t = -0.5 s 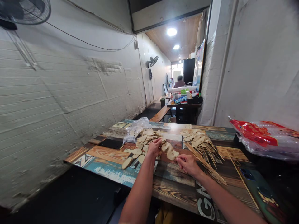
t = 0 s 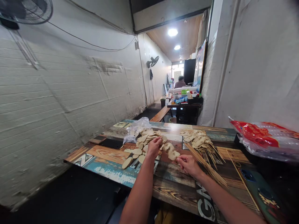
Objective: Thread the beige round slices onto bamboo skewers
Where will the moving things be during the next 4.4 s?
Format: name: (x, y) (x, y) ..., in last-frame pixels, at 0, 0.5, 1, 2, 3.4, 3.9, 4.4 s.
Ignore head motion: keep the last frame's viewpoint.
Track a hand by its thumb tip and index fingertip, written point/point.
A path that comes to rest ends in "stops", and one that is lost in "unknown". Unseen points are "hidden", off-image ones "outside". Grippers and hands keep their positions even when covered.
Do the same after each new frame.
bamboo skewer loaded with beige slices: (171, 150) (171, 149) (171, 149) (171, 148) (176, 148) stops
left hand: (163, 139)/(162, 137) (163, 138)/(162, 137) (163, 138)/(163, 138) (163, 137)/(163, 138) (175, 142)/(174, 142) (177, 143)/(176, 144) (170, 141)/(171, 142)

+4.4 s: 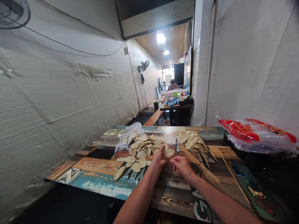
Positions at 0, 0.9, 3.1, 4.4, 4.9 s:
bamboo skewer loaded with beige slices: (169, 152) (169, 151) (180, 139) hidden hidden
thin bamboo skewer: hidden hidden hidden (184, 150) (178, 153)
left hand: (164, 145)/(165, 146) (166, 143)/(166, 145) (155, 143)/(156, 142) (171, 155)/(172, 154) (159, 141)/(160, 143)
right hand: (170, 160)/(171, 164) (172, 161)/(172, 167) (183, 146)/(182, 150) (187, 150)/(187, 151) (179, 155)/(178, 159)

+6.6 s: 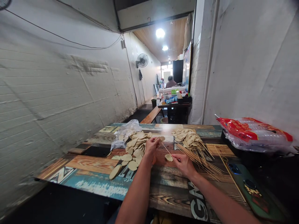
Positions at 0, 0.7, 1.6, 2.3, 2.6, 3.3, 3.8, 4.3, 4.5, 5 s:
thin bamboo skewer: (169, 152) (168, 150) (169, 150) (169, 150) (168, 150) (169, 150) (174, 151) (178, 149) (174, 151) (175, 151)
beige round slice: (161, 139) (160, 141) hidden (164, 141) (165, 140) (166, 140) (173, 143) (174, 146) (172, 150) (174, 150)
beige round slice: hidden hidden hidden hidden hidden hidden hidden hidden (144, 146) (159, 142)
right hand: (172, 157)/(168, 156) (173, 156)/(168, 155) (172, 154)/(168, 155) (172, 156)/(167, 155) (172, 158)/(167, 153) (173, 157)/(167, 153) (175, 152)/(173, 157) (176, 149)/(176, 154) (175, 151)/(175, 157) (176, 152)/(177, 159)

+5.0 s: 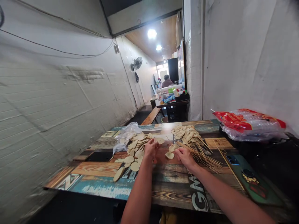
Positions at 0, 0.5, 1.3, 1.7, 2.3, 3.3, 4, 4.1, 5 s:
thin bamboo skewer: (174, 148) (168, 151) (167, 151) (167, 151) (167, 150) (168, 150) (168, 149) (168, 148) (171, 146)
beige round slice: (173, 148) (170, 153) (170, 154) (169, 153) (170, 152) (170, 151) (170, 151) (170, 151) (171, 147)
right hand: (175, 149)/(176, 156) (172, 156)/(174, 162) (172, 156)/(174, 163) (171, 156)/(175, 163) (171, 155)/(174, 163) (173, 153)/(177, 161) (173, 152)/(177, 159) (173, 152)/(176, 158) (173, 150)/(172, 155)

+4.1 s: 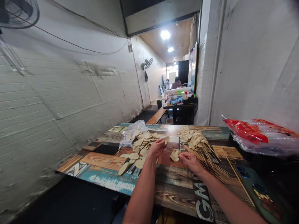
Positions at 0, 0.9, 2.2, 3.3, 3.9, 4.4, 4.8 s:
beige round slice: (176, 153) (177, 150) (178, 147) (175, 150) (175, 152) stops
beige round slice: (166, 140) (170, 140) (173, 141) (165, 139) stops
left hand: (165, 141)/(164, 138) (166, 137)/(168, 138) (171, 138)/(172, 138) (168, 139)/(163, 137) (165, 137)/(164, 138) stops
right hand: (179, 154)/(181, 162) (179, 153)/(177, 158) (179, 152)/(179, 158) (179, 155)/(175, 156) (178, 156)/(175, 158) (179, 157)/(174, 157) (180, 158)/(175, 160)

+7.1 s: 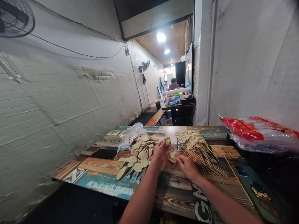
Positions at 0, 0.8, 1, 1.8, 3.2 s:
thin bamboo skewer: (173, 152) (183, 149) (180, 150) (170, 155) (172, 151)
beige round slice: (174, 154) (183, 147) (180, 148) (172, 157) (174, 155)
beige round slice: (167, 142) (179, 147) (177, 146) (167, 151) (170, 148)
small beige round slice: (173, 160) (175, 160) (173, 159) (159, 141) (164, 140)
left hand: (166, 140)/(166, 140) (172, 159)/(170, 157) (172, 160)/(172, 156) (160, 139)/(158, 140) (164, 140)/(159, 134)
right hand: (177, 158)/(175, 163) (183, 151)/(180, 154) (183, 152)/(180, 155) (175, 160)/(174, 167) (177, 158)/(175, 163)

